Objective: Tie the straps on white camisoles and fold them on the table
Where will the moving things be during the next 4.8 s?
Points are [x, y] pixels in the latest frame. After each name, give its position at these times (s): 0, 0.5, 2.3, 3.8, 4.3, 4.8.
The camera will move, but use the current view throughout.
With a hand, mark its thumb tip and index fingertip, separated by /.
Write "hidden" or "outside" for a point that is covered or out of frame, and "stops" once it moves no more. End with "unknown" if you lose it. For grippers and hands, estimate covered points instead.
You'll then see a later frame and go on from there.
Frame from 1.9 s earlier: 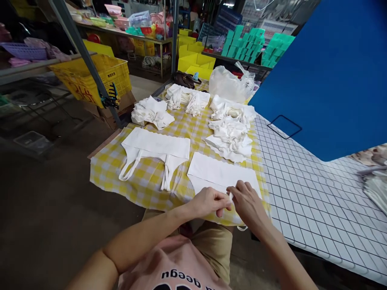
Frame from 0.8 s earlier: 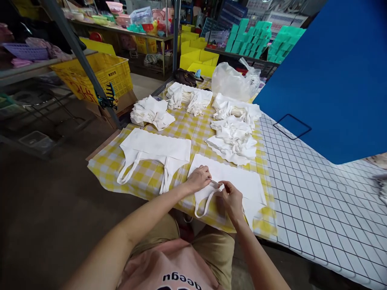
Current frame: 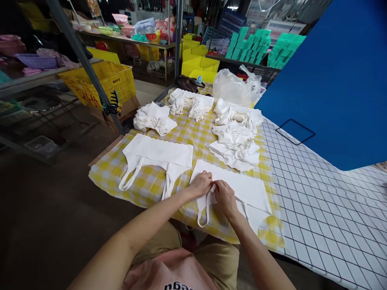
white camisole: [232, 188] [233, 189] [227, 201] [149, 170] [158, 154] [157, 153]
left hand: [212, 184]/[211, 186] [201, 189]/[213, 192] [184, 196]/[196, 190] [115, 137]/[117, 140] [137, 136]/[135, 140] [140, 132]/[133, 131]
right hand: [217, 187]/[211, 186] [222, 219]/[218, 208] [267, 233]/[259, 227] [200, 161]/[200, 171] [191, 148]/[190, 152] [202, 152]/[202, 147]

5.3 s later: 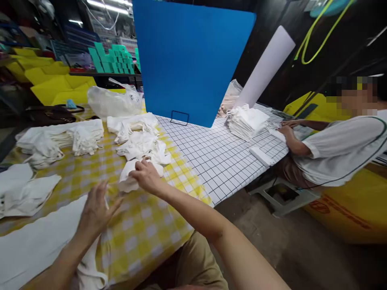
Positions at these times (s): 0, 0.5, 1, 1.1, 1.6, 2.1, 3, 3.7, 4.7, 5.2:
white camisole: [139, 172] [138, 188] [98, 254] [92, 271] [175, 233] [187, 222] [167, 214] [169, 220] [127, 218] hidden
left hand: [120, 197]/[110, 179] [124, 190]/[132, 175] outside/[58, 235] outside/[24, 257] [169, 229]/[171, 202] [146, 213]/[148, 216] [144, 209]/[142, 199] [170, 192]/[167, 199] unknown
right hand: [132, 176]/[130, 177] [148, 174]/[143, 176] [146, 248]/[138, 255] [160, 247]/[146, 244] [183, 218]/[183, 224] [198, 196]/[199, 199] [172, 206]/[167, 198] [182, 196]/[176, 185] [216, 168]/[216, 174] unknown

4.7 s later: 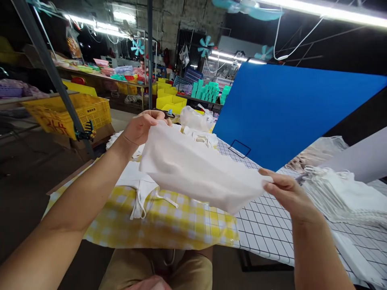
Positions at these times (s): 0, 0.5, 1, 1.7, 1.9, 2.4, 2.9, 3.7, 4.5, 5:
white camisole: [200, 171] [247, 169] [204, 208] [191, 197] [191, 196] [192, 199] [194, 203] [197, 201] stops
left hand: [160, 123]/[153, 125] [140, 108]/[131, 111] [164, 172]/[158, 172] [169, 185]/[176, 176] [164, 204]/[172, 196] [162, 191]/[163, 188] [166, 189]/[168, 184] [181, 200]/[184, 189] [220, 256]/[230, 235] unknown

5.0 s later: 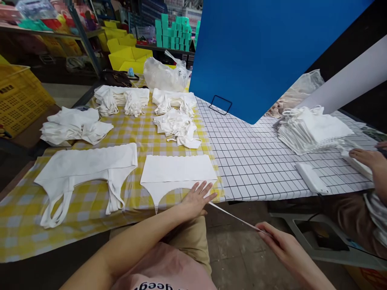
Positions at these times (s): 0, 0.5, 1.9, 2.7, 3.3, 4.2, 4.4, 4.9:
right hand: [257, 233]/[255, 235] [290, 223]/[289, 223] [206, 181]/[206, 181] [199, 174]/[196, 175] [204, 176]/[198, 179] [214, 217]/[214, 211] [213, 224]/[216, 215] [153, 218]/[153, 220]

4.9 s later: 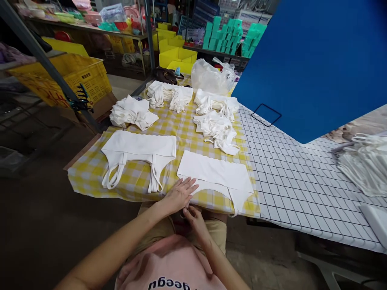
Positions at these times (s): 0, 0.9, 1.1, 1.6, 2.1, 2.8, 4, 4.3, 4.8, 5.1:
left hand: [190, 195]/[198, 187] [192, 196]/[199, 187] [191, 197]/[198, 187] [220, 186]/[221, 188] [205, 185]/[205, 190] [199, 179]/[199, 178] [200, 173]/[199, 176] [199, 174]/[199, 176] [184, 159]/[188, 156] [188, 158]/[187, 156]
right hand: [185, 209]/[182, 211] [249, 211]/[240, 203] [246, 189]/[241, 183] [218, 187]/[220, 201] [210, 190]/[209, 186] [205, 176]/[204, 178] [204, 171]/[201, 176] [205, 174]/[202, 176] [224, 191]/[222, 188] [240, 171]/[243, 172]

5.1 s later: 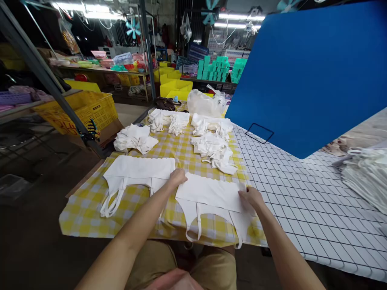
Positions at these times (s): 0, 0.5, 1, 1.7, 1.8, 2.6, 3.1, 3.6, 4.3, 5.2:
white camisole: [212, 196] [227, 161] [211, 207] [210, 207] [210, 206] [235, 148] [222, 130] [181, 138] [142, 177] [145, 173]
left hand: [186, 180]/[186, 177] [190, 147]/[181, 148] [171, 206]/[179, 207] [170, 209]/[176, 211] [170, 205]/[177, 208] [173, 111]/[168, 120] [163, 94]/[160, 106] [115, 114]/[116, 118] [111, 161]/[112, 165] [118, 155]/[112, 154]
right hand: [240, 191]/[243, 192] [260, 167]/[262, 165] [251, 235]/[246, 231] [253, 234]/[245, 230] [255, 231]/[247, 227] [334, 130]/[321, 140] [303, 102]/[295, 116] [246, 117]/[243, 131] [171, 163]/[172, 170] [184, 160]/[184, 157]

